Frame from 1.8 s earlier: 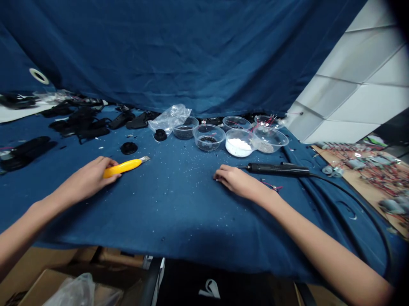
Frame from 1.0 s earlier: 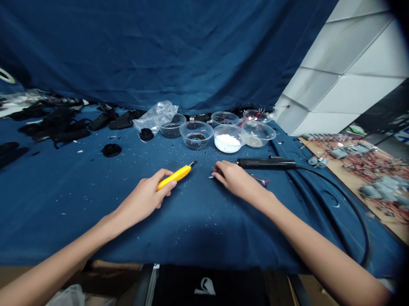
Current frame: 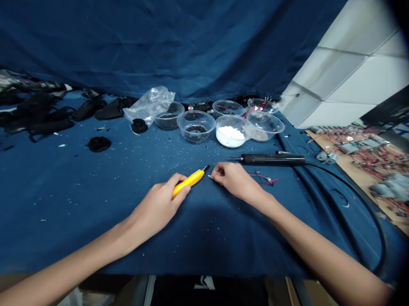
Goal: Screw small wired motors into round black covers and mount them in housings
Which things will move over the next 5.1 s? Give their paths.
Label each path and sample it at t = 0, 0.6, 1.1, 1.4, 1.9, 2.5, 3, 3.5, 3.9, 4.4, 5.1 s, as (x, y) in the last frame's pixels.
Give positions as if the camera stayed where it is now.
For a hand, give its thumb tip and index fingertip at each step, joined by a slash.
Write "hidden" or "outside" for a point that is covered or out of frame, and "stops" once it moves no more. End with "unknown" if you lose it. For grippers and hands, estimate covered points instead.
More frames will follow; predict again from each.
yellow utility knife: (188, 182) (187, 189) (188, 189) (188, 189) (187, 189) (188, 190) (189, 189) (187, 190) (158, 170) (144, 175) (144, 175)
left hand: (189, 188)/(188, 185) (187, 195)/(187, 192) (188, 197)/(188, 191) (190, 198)/(191, 188) (188, 196)/(190, 186) (188, 197)/(191, 187) (188, 198)/(190, 188) (187, 196)/(188, 191) (159, 183)/(158, 167) (200, 182)/(202, 172) (218, 183)/(216, 182)
right hand: (215, 177)/(213, 179) (215, 177)/(212, 179) (214, 176)/(212, 179) (214, 176)/(212, 178) (213, 177)/(212, 178) (213, 176)/(212, 178) (214, 177)/(212, 178) (215, 177)/(212, 179) (214, 177)/(213, 179) (236, 184)/(237, 188) (240, 172)/(239, 180)

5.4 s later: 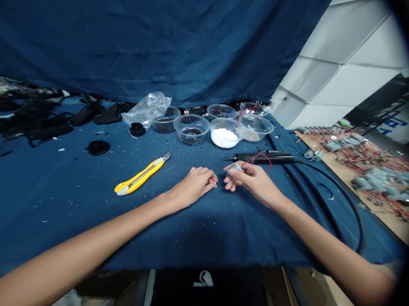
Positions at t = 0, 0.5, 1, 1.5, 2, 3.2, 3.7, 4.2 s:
small silver motor with wires: (236, 167) (222, 173) (219, 175) (218, 176) (218, 178) (229, 163) (225, 168) (227, 168)
left hand: (218, 186)/(216, 183) (216, 185)/(210, 185) (215, 184)/(210, 185) (214, 185)/(209, 185) (211, 183)/(209, 181) (228, 174)/(224, 180) (229, 178)/(225, 183) unknown
right hand: (229, 171)/(225, 172) (215, 178)/(218, 184) (212, 181)/(222, 186) (213, 182)/(222, 186) (211, 184)/(222, 187) (214, 166)/(205, 160) (211, 169)/(207, 174) (213, 169)/(210, 179)

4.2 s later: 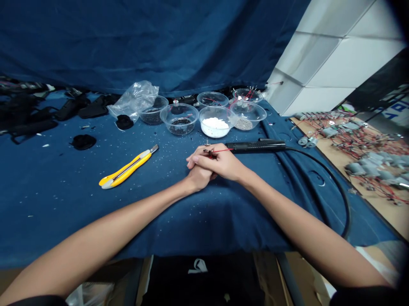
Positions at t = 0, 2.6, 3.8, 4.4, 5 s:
small silver motor with wires: (209, 157) (214, 158) (196, 164) (202, 166) (209, 165)
right hand: (193, 159)/(191, 169) (199, 153)/(196, 165) (248, 186)/(242, 187) (200, 169)/(199, 163) (210, 168)/(205, 162)

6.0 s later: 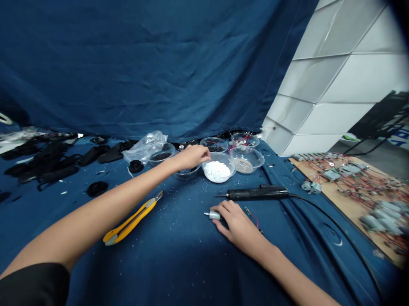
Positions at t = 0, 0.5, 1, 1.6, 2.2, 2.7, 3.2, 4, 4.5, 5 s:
small silver motor with wires: (215, 215) (216, 216) (215, 215) (216, 213) (217, 210) (216, 211) (207, 196) (216, 205) (217, 208) (213, 215)
round black cover: (135, 167) (135, 167) (135, 167) (135, 167) (135, 167) (138, 167) (172, 180) (202, 203) (204, 204) (205, 213)
tiny white plastic sleeve: (206, 213) (208, 213) (207, 213) (208, 211) (209, 208) (209, 209) (197, 191) hidden hidden hidden
left hand: (209, 158)/(207, 158) (218, 152)/(213, 155) (176, 139)/(175, 147) (209, 142)/(205, 143) (164, 147)/(161, 151) (140, 164)/(140, 161) (177, 174)/(171, 168) (208, 210)/(204, 186) (209, 212)/(208, 191) (206, 208)/(210, 199)
right hand: (216, 219)/(211, 212) (217, 220)/(212, 213) (215, 220)/(212, 214) (218, 218)/(212, 208) (218, 214)/(213, 204) (219, 216)/(214, 207) (206, 205)/(204, 193) (216, 213)/(212, 199) (217, 216)/(217, 204) (214, 223)/(211, 212)

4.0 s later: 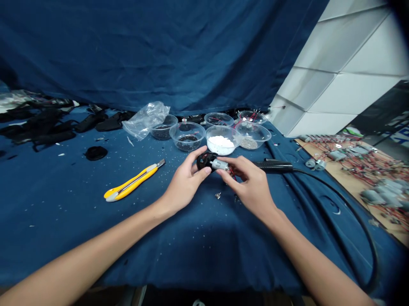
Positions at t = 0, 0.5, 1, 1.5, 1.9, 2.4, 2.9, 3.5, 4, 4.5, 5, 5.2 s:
small silver motor with wires: (220, 165) (221, 168) (217, 175) (218, 174) (216, 178) (216, 177) (215, 174) (219, 176) (217, 176) stops
round black cover: (206, 162) (208, 164) (207, 174) (209, 173) (210, 172) (213, 167) (212, 166) (211, 172) (210, 172) (214, 166) stops
left hand: (212, 168)/(209, 148) (212, 172)/(212, 154) (209, 169)/(214, 162) (210, 169)/(213, 160) (211, 169)/(212, 158) (219, 186)/(213, 157) (216, 179)/(212, 159) (211, 172)/(214, 163) (209, 171)/(212, 162) (214, 179)/(213, 157) stops
right hand: (220, 172)/(217, 160) (221, 175)/(221, 165) (217, 182)/(214, 173) (216, 182)/(219, 173) (221, 178)/(218, 160) (220, 178)/(218, 160) (219, 176)/(217, 162) (219, 181)/(215, 169) (219, 184)/(212, 167) (220, 180)/(218, 160) stops

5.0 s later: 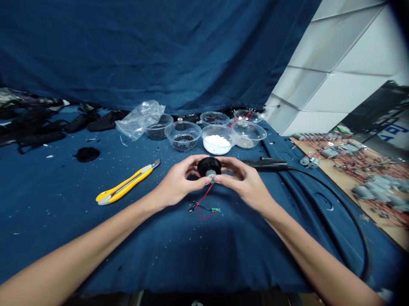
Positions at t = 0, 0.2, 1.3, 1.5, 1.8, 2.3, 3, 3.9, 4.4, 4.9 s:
small silver motor with wires: (211, 176) (212, 177) (209, 181) (208, 182) (209, 184) (213, 174) (209, 172) (226, 178) (213, 181) (213, 179)
round black cover: (209, 167) (209, 167) (209, 180) (209, 181) (210, 184) (209, 161) (205, 164) (223, 184) (210, 186) (209, 177)
tiny white plastic sleeve: hidden hidden (208, 179) (207, 179) (208, 182) (209, 163) hidden hidden hidden hidden
left hand: (212, 180)/(210, 159) (212, 180)/(210, 159) (221, 195)/(216, 162) (221, 195)/(217, 162) (218, 198)/(220, 167) (218, 192)/(210, 157) (211, 175)/(205, 159) (231, 191)/(221, 178) (215, 192)/(211, 179) (216, 183)/(211, 166)
right hand: (215, 180)/(214, 161) (215, 180)/(215, 161) (210, 188)/(209, 193) (210, 187)/(212, 195) (211, 186)/(214, 196) (208, 180)/(209, 180) (212, 175)/(214, 157) (229, 176)/(224, 176) (216, 179)/(215, 183) (217, 179)/(213, 171)

